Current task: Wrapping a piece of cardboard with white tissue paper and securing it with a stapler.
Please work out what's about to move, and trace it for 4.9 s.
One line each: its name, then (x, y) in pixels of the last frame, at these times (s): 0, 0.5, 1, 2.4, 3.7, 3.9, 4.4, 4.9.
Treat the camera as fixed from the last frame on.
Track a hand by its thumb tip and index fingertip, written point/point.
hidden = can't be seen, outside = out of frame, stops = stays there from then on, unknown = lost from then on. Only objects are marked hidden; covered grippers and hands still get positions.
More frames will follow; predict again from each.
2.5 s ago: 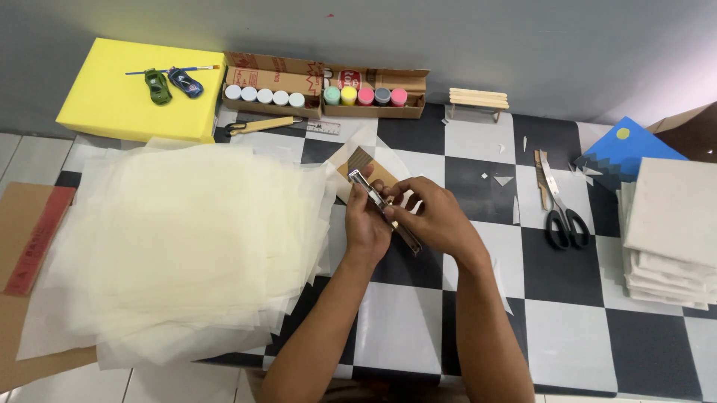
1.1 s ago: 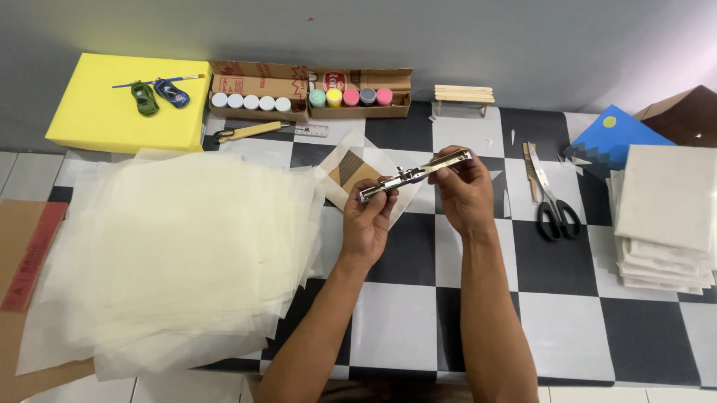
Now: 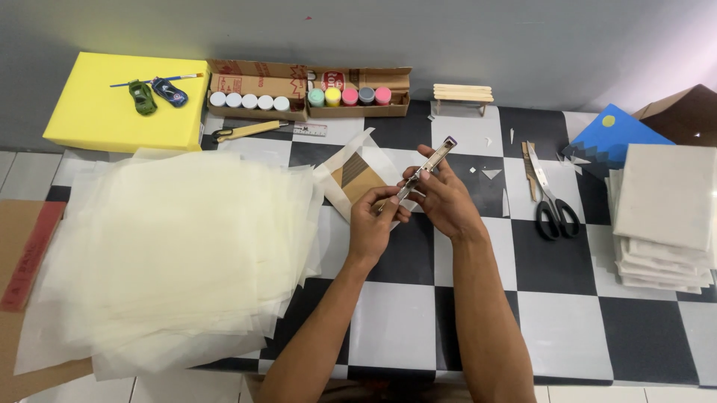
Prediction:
purple and silver stapler: (417, 177) (422, 173) (423, 170) (385, 182) (391, 194) (394, 192) (440, 181) (438, 177)
cardboard wrapped in white tissue paper: (361, 177) (361, 177) (361, 177) (361, 177) (361, 177) (361, 177) (361, 180) (373, 167)
left hand: (395, 198)/(400, 190) (386, 197)/(399, 186) (383, 196)/(398, 185) (403, 200)/(370, 167) (395, 199)/(386, 181) (398, 202)/(384, 178) (354, 194)/(350, 187) (355, 200)/(357, 185)
right hand: (422, 173)/(421, 149) (402, 190)/(424, 146) (401, 192)/(420, 153) (387, 198)/(384, 170) (387, 207)/(384, 185) (387, 207)/(387, 183) (419, 196)/(435, 192) (415, 190)/(431, 188)

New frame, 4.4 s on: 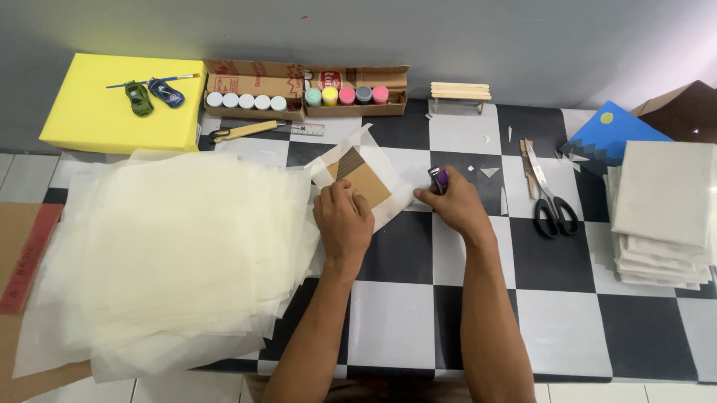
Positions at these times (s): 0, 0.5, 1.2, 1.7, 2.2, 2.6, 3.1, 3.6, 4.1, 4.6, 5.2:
purple and silver stapler: (439, 179) (437, 175) (412, 185) (416, 182) (415, 182) (418, 180) (412, 180) (401, 180) (388, 189) (404, 189) (389, 190)
cardboard wrapped in white tissue paper: (361, 179) (372, 166) (371, 164) (367, 156) (371, 150) (364, 146) (349, 146) (324, 145) (315, 152) (314, 154) (327, 152)
left hand: (353, 193)/(349, 186) (355, 198)/(356, 184) (366, 197)/(366, 208) (388, 187)/(386, 185) (392, 189)/(388, 185) (386, 189)/(377, 184) (376, 186)/(368, 184) (367, 180)/(364, 184) (364, 179)/(352, 171) (363, 180)/(351, 170) (372, 182)/(359, 173)
right hand: (419, 195)/(434, 190) (415, 189)/(431, 186) (397, 205)/(398, 182) (396, 200)/(399, 178) (394, 202)/(394, 179) (395, 193)/(402, 178) (384, 193)/(395, 191) (395, 182)/(385, 174) (379, 198)/(376, 181) (382, 197)/(390, 177) (379, 191)/(375, 178)

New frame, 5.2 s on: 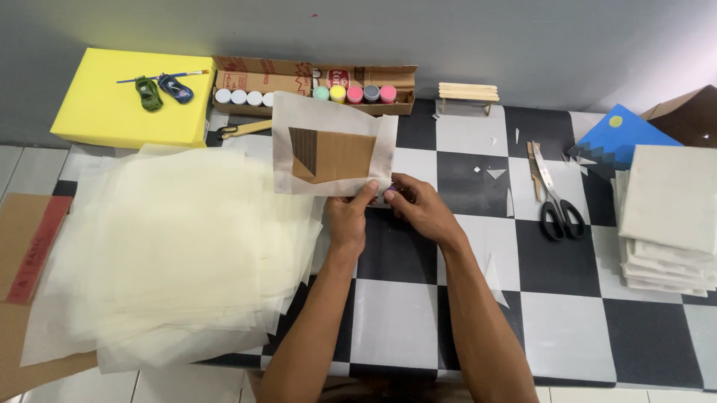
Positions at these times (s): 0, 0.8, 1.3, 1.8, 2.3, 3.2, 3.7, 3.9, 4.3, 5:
purple and silver stapler: (394, 189) (387, 192) (384, 191) (439, 175) (446, 188) stops
cardboard wrapped in white tissue paper: (333, 150) (341, 153) (336, 152) (333, 152) (351, 146) (399, 195) (401, 196) (401, 197) (396, 201) (391, 171)
left hand: (378, 181)/(365, 171) (382, 185)/(369, 181) (380, 182)/(365, 177) (377, 181)/(360, 170) (389, 185)/(375, 169) (355, 172)/(356, 163) (355, 175)/(357, 170) (355, 180)/(356, 170) (353, 184)/(350, 183) (297, 170)/(334, 151)
right hand: (385, 190)/(381, 177) (379, 192)/(388, 207) (379, 192)/(382, 207) (420, 175)/(437, 162) (433, 162)/(435, 146) (443, 177)/(439, 174) (442, 173)/(438, 168) (444, 173)/(440, 167) (441, 177)/(438, 174) (445, 180)/(437, 158)

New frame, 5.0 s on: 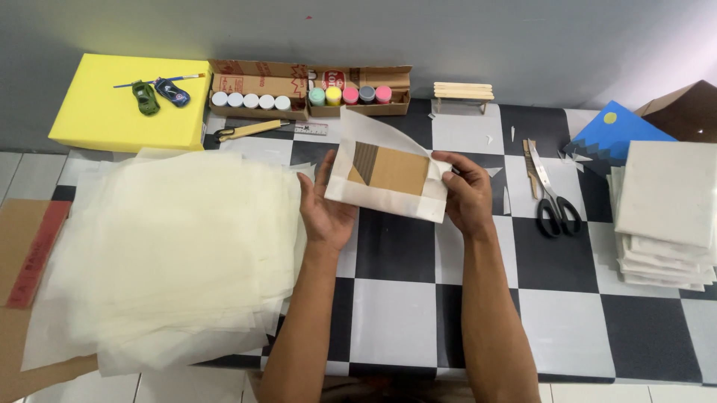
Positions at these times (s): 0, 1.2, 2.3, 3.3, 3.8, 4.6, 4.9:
cardboard wrapped in white tissue paper: (389, 171) (348, 147) (345, 148) (332, 152) (324, 148) (353, 147) (354, 145)
left hand: (295, 171)/(332, 152) (383, 179)/(315, 160) (373, 186)/(310, 164) (365, 184)/(306, 166) (361, 175)/(302, 161) (381, 186)/(323, 153) (386, 185)/(323, 153)
right hand: (442, 180)/(434, 158) (397, 173)/(394, 169) (399, 177)/(401, 179) (379, 184)/(382, 186) (372, 191)/(370, 184) (392, 189)/(389, 184) (390, 191)/(387, 188)

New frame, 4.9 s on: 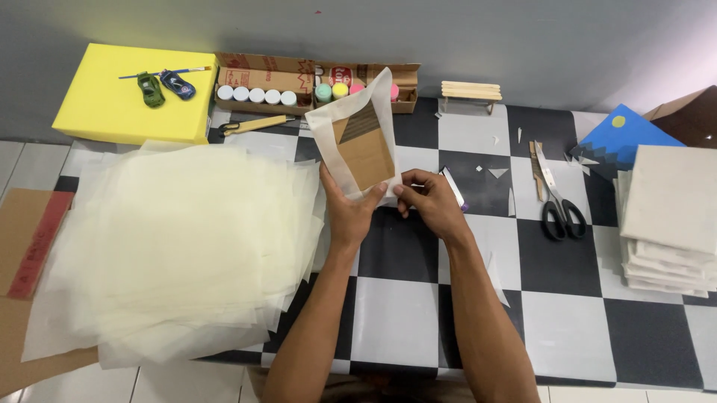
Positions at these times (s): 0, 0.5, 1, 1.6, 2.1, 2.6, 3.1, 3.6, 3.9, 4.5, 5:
cardboard wrapped in white tissue paper: (360, 142) (366, 145) (370, 147) (407, 132) (402, 137) (400, 149) (402, 168) (406, 170) (407, 169) (409, 171) (411, 174)
left hand: (391, 183)/(328, 150) (392, 188)/(331, 147) (392, 190)/(334, 147) (368, 177)/(344, 154) (385, 183)/(382, 180) (379, 183)/(385, 180) (374, 183)/(374, 169) (387, 186)/(356, 166) (386, 183)/(379, 185) (382, 181)/(381, 195) (380, 182)/(341, 153)
right hand: (394, 189)/(391, 186) (400, 185)/(397, 188) (395, 198)/(396, 190) (397, 185)/(407, 176) (393, 182)/(395, 179) (397, 180)/(397, 171) (393, 188)/(394, 189) stops

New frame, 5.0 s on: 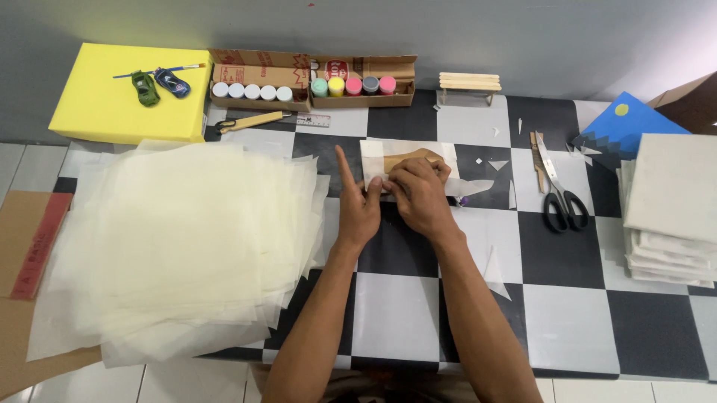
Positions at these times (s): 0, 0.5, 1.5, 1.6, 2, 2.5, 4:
purple and silver stapler: (457, 198) (457, 198) (457, 198) (457, 198) (434, 172) (413, 173) (380, 184)
cardboard wrapped in white tissue paper: (409, 168) (411, 165) (406, 138) (407, 135) (378, 120) (382, 115) (415, 128)
left hand: (377, 177)/(337, 148) (369, 173)/(378, 173) (360, 171)/(370, 170) (367, 169)/(373, 170) (349, 165)/(352, 168) (357, 166)/(357, 170) (380, 176)/(378, 178)
right hand: (386, 183)/(389, 183) (381, 181)/(382, 179) (389, 168)/(387, 173) (393, 169)/(390, 173) (437, 160)/(444, 162) (403, 180)/(415, 162) (384, 182)/(392, 196)

